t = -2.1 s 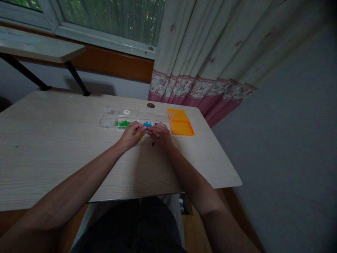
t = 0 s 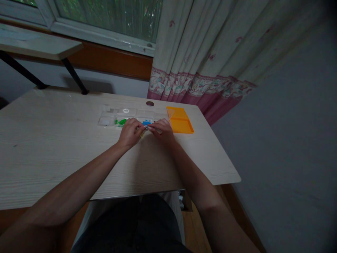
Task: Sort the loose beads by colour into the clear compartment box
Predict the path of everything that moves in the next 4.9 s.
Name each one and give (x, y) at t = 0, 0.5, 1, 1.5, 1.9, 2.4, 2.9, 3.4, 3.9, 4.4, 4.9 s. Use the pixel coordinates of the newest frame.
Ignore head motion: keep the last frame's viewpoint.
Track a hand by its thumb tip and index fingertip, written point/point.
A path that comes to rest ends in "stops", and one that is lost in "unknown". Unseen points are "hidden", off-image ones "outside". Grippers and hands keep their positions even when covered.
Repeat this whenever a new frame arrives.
left hand: (146, 126)/(143, 130) (144, 125)/(144, 129) (143, 130)/(146, 128) (144, 133)/(147, 130) (143, 133)/(145, 131) (135, 127)/(139, 127) (127, 132)/(129, 130) (133, 136)/(134, 133) (132, 140)/(133, 137) (135, 140)/(134, 139) (133, 132)/(132, 134)
right hand: (150, 129)/(148, 126) (149, 126)/(149, 126) (163, 120)/(163, 121) (156, 131)/(155, 131) (154, 135)/(150, 130) (153, 136)/(147, 131) (153, 136)/(148, 133) (151, 136)/(146, 133) (151, 136)/(146, 133) (146, 139)/(144, 138) (147, 138)/(145, 137)

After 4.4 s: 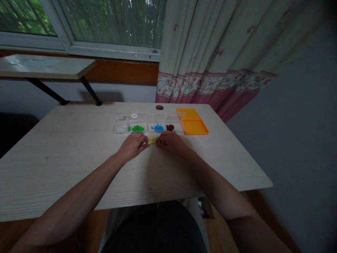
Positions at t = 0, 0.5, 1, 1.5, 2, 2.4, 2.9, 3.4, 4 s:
left hand: (148, 145)/(147, 144) (146, 138)/(145, 139) (148, 140)/(147, 141) (148, 139)/(147, 141) (150, 146)/(149, 142) (150, 146)/(150, 143) (149, 143)/(149, 143) (149, 147)/(151, 144) (151, 143)/(147, 142)
right hand: (158, 143)/(156, 143) (159, 142)/(158, 142) (162, 142)/(160, 142) (164, 134)/(157, 132) (164, 135)/(157, 131) (160, 139)/(157, 139) (161, 139)/(158, 139) (159, 140)/(157, 140) (161, 137)/(159, 136)

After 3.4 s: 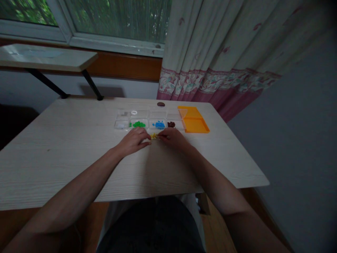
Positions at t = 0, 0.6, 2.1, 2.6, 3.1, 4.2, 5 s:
left hand: (150, 144)/(151, 140) (151, 140)/(147, 138) (148, 132)/(143, 135) (144, 129)/(142, 133) (145, 130)/(143, 134) (137, 131)/(138, 122) (136, 132)/(138, 125)

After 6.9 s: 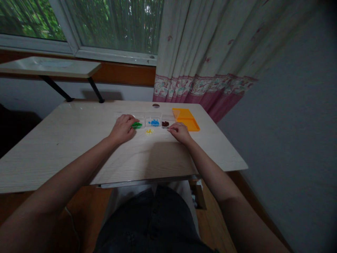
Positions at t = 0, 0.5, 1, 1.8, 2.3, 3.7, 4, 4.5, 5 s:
left hand: (133, 128)/(138, 122) (143, 129)/(147, 124) (143, 130)/(147, 127) (144, 129)/(148, 125) (145, 132)/(147, 130) (146, 134)/(146, 134) (147, 131)/(145, 132) (148, 131)/(147, 133) (148, 131)/(149, 134)
right hand: (169, 130)/(169, 130) (168, 128)/(168, 128) (169, 129)/(169, 129) (185, 121)/(184, 124) (175, 119)/(172, 121) (152, 133)/(151, 134) (150, 134)/(148, 132) (150, 133)/(148, 132) (156, 129)/(155, 130)

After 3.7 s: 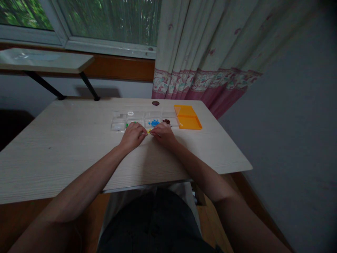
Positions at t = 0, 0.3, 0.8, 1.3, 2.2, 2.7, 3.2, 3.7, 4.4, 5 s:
right hand: (152, 133)/(150, 133) (149, 134)/(148, 132) (150, 132)/(148, 132) (157, 129)/(154, 129) (185, 121)/(184, 122) (165, 138)/(162, 138) (163, 138)/(161, 140) (164, 127)/(163, 127) (185, 122)/(184, 123) (153, 131)/(150, 126)

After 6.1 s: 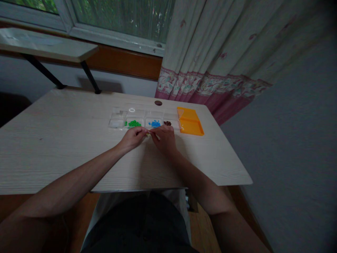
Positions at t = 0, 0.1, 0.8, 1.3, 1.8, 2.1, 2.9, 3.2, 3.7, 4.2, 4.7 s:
left hand: (149, 130)/(149, 134) (148, 130)/(149, 134) (147, 137)/(148, 134) (147, 138)/(147, 135) (146, 136)/(144, 135) (146, 137)/(143, 137) (148, 129)/(145, 136) (148, 129)/(145, 137) (146, 130)/(146, 133) (146, 130)/(147, 133) (144, 136)/(146, 134)
right hand: (150, 133)/(149, 133) (152, 131)/(150, 132) (184, 122)/(184, 122) (188, 122)/(187, 123) (158, 129)/(156, 129) (153, 134)/(151, 134) (149, 135)/(148, 134) (151, 133)/(150, 134) (186, 123)/(186, 123) (187, 124)/(188, 126) (161, 128)/(160, 129)

